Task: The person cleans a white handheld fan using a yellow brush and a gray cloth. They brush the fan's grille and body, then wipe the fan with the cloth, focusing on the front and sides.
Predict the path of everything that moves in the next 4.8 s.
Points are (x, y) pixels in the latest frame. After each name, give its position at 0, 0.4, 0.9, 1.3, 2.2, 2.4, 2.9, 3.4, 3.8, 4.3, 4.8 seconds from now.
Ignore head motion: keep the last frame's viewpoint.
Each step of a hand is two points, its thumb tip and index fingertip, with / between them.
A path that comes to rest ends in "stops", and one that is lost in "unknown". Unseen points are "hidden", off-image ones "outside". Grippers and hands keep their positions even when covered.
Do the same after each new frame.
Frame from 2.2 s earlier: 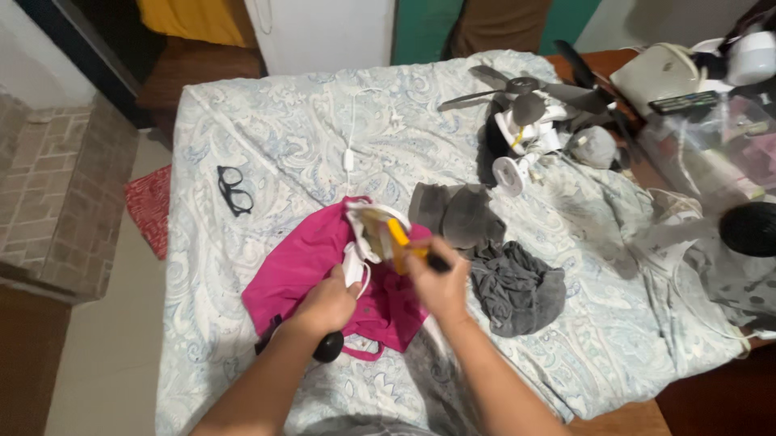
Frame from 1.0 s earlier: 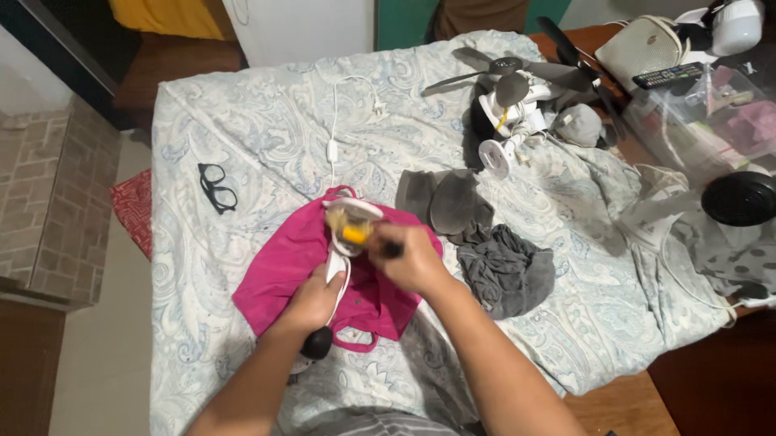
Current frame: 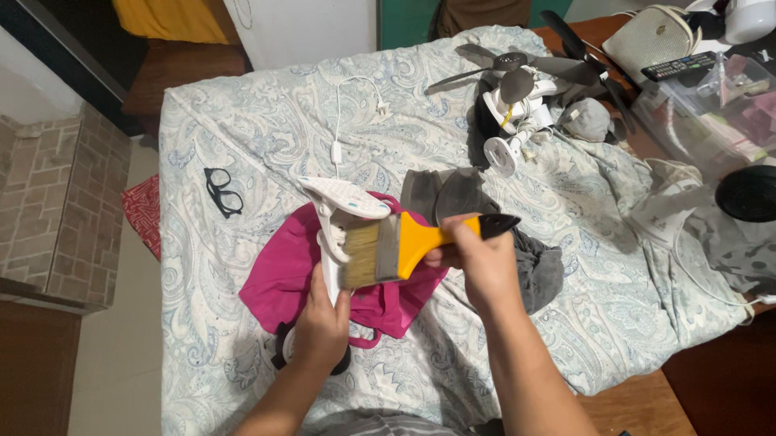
white clip fan with cord: (330, 276) (343, 278) (333, 269) (336, 273) (337, 276) (337, 276) (316, 260) (294, 234) (334, 240) (238, 199) (272, 220)
yellow paintbrush: (415, 242) (428, 239) (419, 241) (413, 237) (413, 241) (437, 228) (427, 244) (391, 250) (357, 251) (406, 273) (376, 242)
left hand: (346, 293)/(319, 261) (361, 295)/(331, 269) (358, 288)/(326, 264) (363, 295)/(330, 269) (362, 297)/(329, 272) (362, 296)/(330, 272) (297, 246)/(321, 235) (286, 226)/(301, 211) (337, 251)/(325, 228) (268, 193)/(268, 179) (311, 226)/(309, 215)
right hand: (456, 223)/(448, 224) (466, 226)/(456, 230) (459, 241)/(453, 237) (452, 236)/(447, 233) (448, 236)/(444, 234) (467, 230)/(467, 225) (458, 247)/(456, 242) (420, 284)/(413, 270) (378, 288)/(377, 279) (420, 271)/(418, 265) (398, 255)/(401, 246)

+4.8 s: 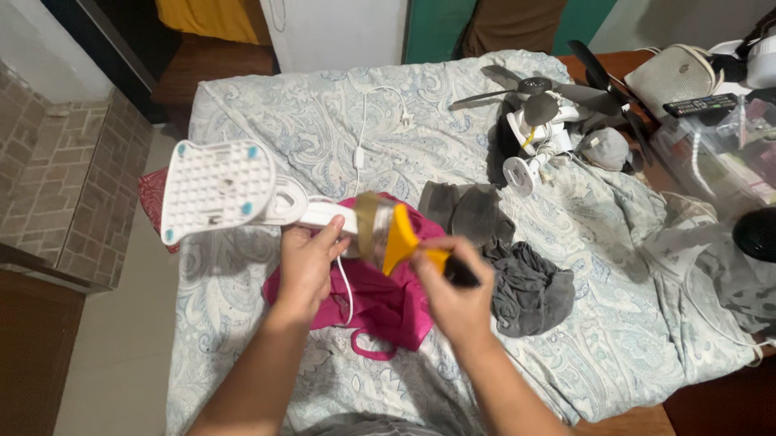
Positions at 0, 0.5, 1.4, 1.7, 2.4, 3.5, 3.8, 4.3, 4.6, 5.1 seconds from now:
white clip fan with cord: (301, 212) (292, 232) (294, 244) (296, 247) (301, 251) (287, 262) (279, 267) (271, 266) (254, 256) (237, 251)
yellow paintbrush: (405, 242) (416, 277) (439, 248) (425, 264) (402, 249) (371, 297) (418, 289) (386, 282) (430, 271) (404, 256)
left hand: (338, 221)/(336, 211) (319, 231)/(318, 227) (319, 240)/(313, 232) (321, 246)/(319, 238) (332, 252)/(329, 243) (309, 251)/(307, 247) (286, 247)/(296, 245) (279, 250)/(290, 249) (266, 249)/(277, 242) (253, 250)/(264, 238)
right hand: (425, 258)/(429, 249) (429, 271)/(425, 265) (459, 239)/(460, 234) (437, 262)/(437, 257) (420, 268)/(424, 263) (390, 321)/(393, 309) (457, 300)/(462, 289) (425, 301)/(428, 292) (461, 285)/(465, 279) (441, 266)/(437, 268)

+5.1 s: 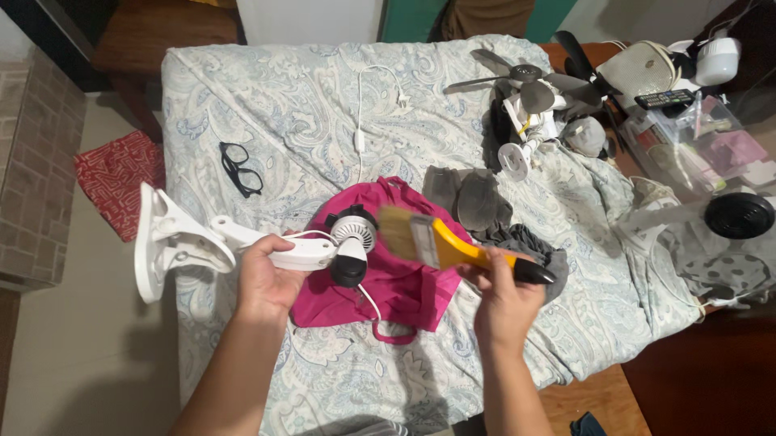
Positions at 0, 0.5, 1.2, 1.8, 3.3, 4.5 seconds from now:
white clip fan with cord: (267, 247) (289, 235) (321, 240) (317, 239) (284, 234) (311, 255)
yellow paintbrush: (453, 248) (404, 277) (435, 251) (432, 264) (448, 289) (502, 266)
left hand: (287, 245)/(291, 232) (323, 258)/(319, 236) (349, 268)/(345, 242) (326, 224)/(319, 219) (246, 226)/(288, 216) (326, 273)/(331, 242)
right hand: (492, 258)/(487, 259) (452, 271)/(458, 267) (471, 254)/(475, 254) (466, 266)/(475, 269) (478, 282)/(483, 288) (542, 280)/(562, 271)

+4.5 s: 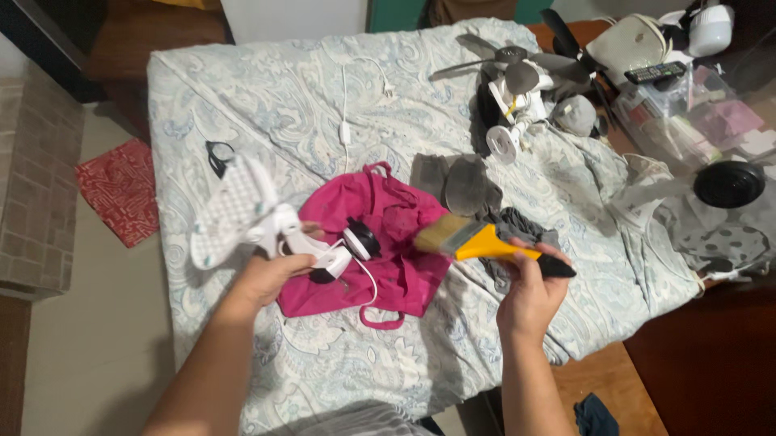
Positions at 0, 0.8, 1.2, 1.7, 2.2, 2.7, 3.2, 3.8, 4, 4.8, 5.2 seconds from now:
white clip fan with cord: (295, 243) (289, 257) (304, 275) (317, 274) (300, 260) (303, 268) (299, 269) (280, 233) (263, 230) (140, 268) (52, 200)
yellow paintbrush: (484, 245) (418, 243) (409, 251) (427, 233) (417, 279) (434, 261) (440, 234) (446, 207) stops
left hand: (310, 261)/(314, 231) (300, 284)/(311, 253) (312, 284)/(315, 257) (339, 262)/(324, 235) (335, 259)/(330, 237) (335, 261)/(319, 239) (337, 260)/(320, 241) (327, 222)/(302, 212) (311, 214)/(284, 203) (218, 248)/(204, 244) (131, 152)/(64, 155)
right hand: (524, 255)/(543, 246) (434, 237)/(441, 226) (424, 251)/(429, 236) (443, 253)/(451, 240) (441, 276)/(446, 268) (469, 258)/(475, 248) (478, 215)/(481, 208) (480, 222)/(489, 211) (461, 222)/(465, 207) (380, 277)/(374, 260) (377, 277)/(376, 231)

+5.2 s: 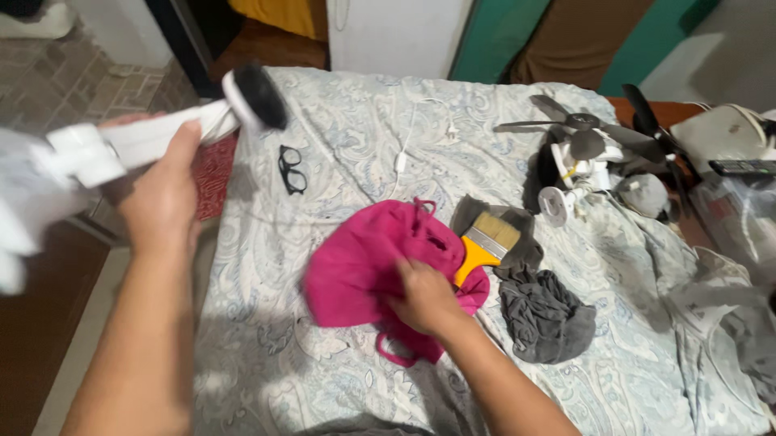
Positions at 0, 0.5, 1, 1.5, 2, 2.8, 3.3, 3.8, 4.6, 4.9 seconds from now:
white clip fan with cord: (121, 148) (224, 127) (229, 139) (287, 151) (359, 149) (431, 110) (389, 218) (373, 213) (395, 247) (381, 257)
left hand: (191, 124)/(142, 116) (296, 104)/(275, 105) (287, 122)/(279, 127) (336, 152)/(291, 136) (400, 168)/(366, 145) (479, 114)/(458, 100) (412, 223)/(399, 200) (385, 216)/(378, 203) (399, 227)/(393, 229) (383, 233)/(375, 237)
right hand: (385, 298)/(394, 253) (351, 219)/(348, 216) (350, 243)/(344, 249) (457, 110)/(464, 108) (494, 144)/(492, 110) (528, 107)/(548, 74) (474, 160)/(472, 137) (488, 229)/(486, 235) (511, 87)/(515, 96) (463, 145)/(463, 119)

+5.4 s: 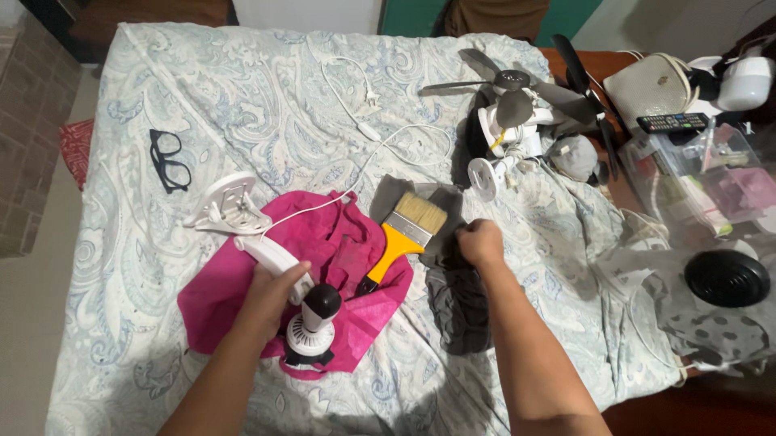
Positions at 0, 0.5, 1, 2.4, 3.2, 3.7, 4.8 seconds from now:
white clip fan with cord: (276, 260) (262, 271) (259, 270) (255, 257) (274, 308) (273, 299) (239, 305)
flat gray wiping cloth: (455, 242) (452, 252) (378, 258) (238, 265) (281, 328) (285, 307) (238, 328)
left hand: (306, 265)/(297, 260) (299, 284)/(298, 290) (280, 283)/(297, 281) (235, 264)/(287, 259) (241, 289)/(290, 313) (240, 302)/(279, 315) (222, 333)/(245, 325)
right hand: (457, 231)/(467, 232) (491, 217)/(498, 220) (538, 208)/(532, 219) (275, 250)/(276, 248) (291, 318)/(294, 301) (291, 290)/(282, 281) (259, 263)/(258, 258)

